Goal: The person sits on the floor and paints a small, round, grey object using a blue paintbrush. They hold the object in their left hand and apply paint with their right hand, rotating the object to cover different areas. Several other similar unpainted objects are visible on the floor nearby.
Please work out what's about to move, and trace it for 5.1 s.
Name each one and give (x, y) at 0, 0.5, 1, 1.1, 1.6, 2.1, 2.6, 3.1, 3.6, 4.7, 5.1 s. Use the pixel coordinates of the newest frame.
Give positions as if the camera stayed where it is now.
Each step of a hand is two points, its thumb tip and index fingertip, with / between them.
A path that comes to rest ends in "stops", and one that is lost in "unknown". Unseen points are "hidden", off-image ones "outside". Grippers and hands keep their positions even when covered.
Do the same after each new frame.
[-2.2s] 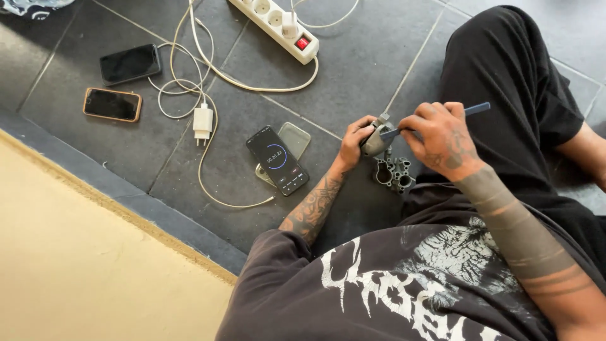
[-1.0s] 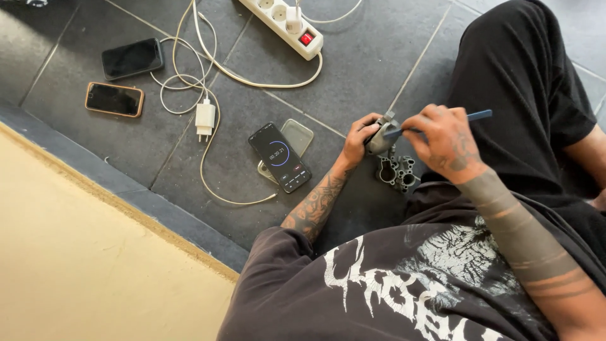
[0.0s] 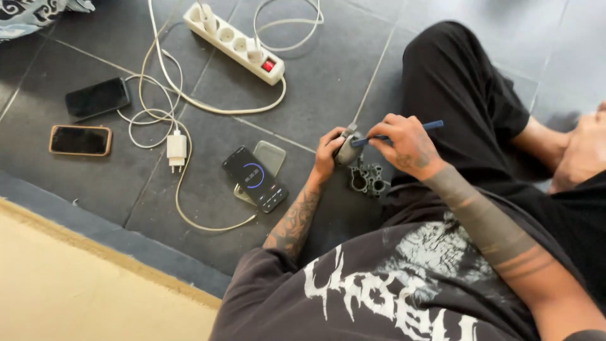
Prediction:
round grey metal part: (349, 149) (350, 149) (351, 148) (351, 148) (348, 148) (350, 148) (346, 146) (340, 143) stops
blue brush: (397, 134) (398, 134) (406, 137) (404, 139) (393, 144) (400, 132) (396, 134) (385, 139) (381, 150) (388, 142) (392, 140)
left hand: (343, 137)/(352, 135) (345, 138)/(355, 135) (344, 136)/(354, 135) (344, 136)/(354, 135) (344, 136)/(354, 136) (345, 137)/(354, 136) (339, 138)/(349, 136) (332, 129)/(342, 124) (322, 128)/(338, 126) (327, 128)/(346, 132) (325, 127)/(347, 134)
right hand: (371, 142)/(371, 138) (369, 144)/(370, 140) (376, 136)/(378, 133) (372, 139)/(374, 135) (365, 145)/(365, 144) (371, 141)/(370, 136) (367, 139)/(371, 136) (353, 146)/(359, 143) (352, 154)/(359, 150) (360, 139)/(362, 134) (364, 136)/(366, 131)

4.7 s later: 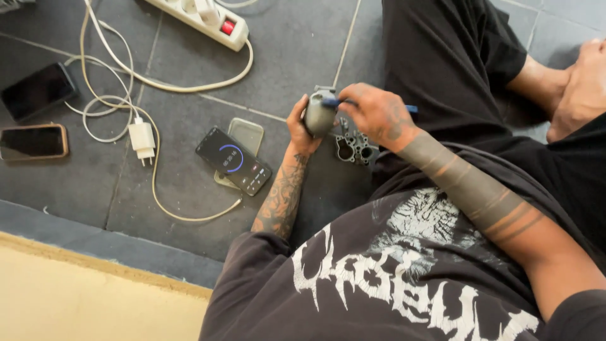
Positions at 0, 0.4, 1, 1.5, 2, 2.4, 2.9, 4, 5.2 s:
blue brush: (370, 105) (374, 102) (379, 90) (375, 94) (376, 99) (393, 90) (378, 101) (378, 103) (378, 98)
right hand: (339, 106)/(341, 99) (343, 101)/(345, 95) (345, 95)/(350, 91) (343, 107)/(346, 102) (345, 111)/(350, 108) (359, 100)/(365, 95) (347, 114)/(351, 109) (341, 109)/(347, 107) (344, 111)/(345, 109)

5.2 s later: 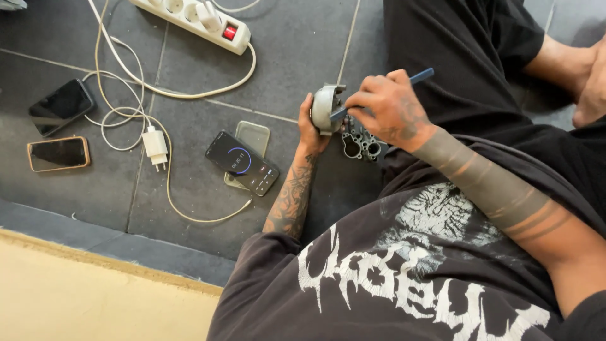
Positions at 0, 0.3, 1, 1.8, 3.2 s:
blue brush: (382, 95) (389, 89) (386, 95) (396, 85) (382, 101)
right hand: (347, 109)/(348, 108) (354, 103)/(354, 100) (352, 110)/(355, 105) (361, 98)/(368, 95) (352, 117)/(357, 111)

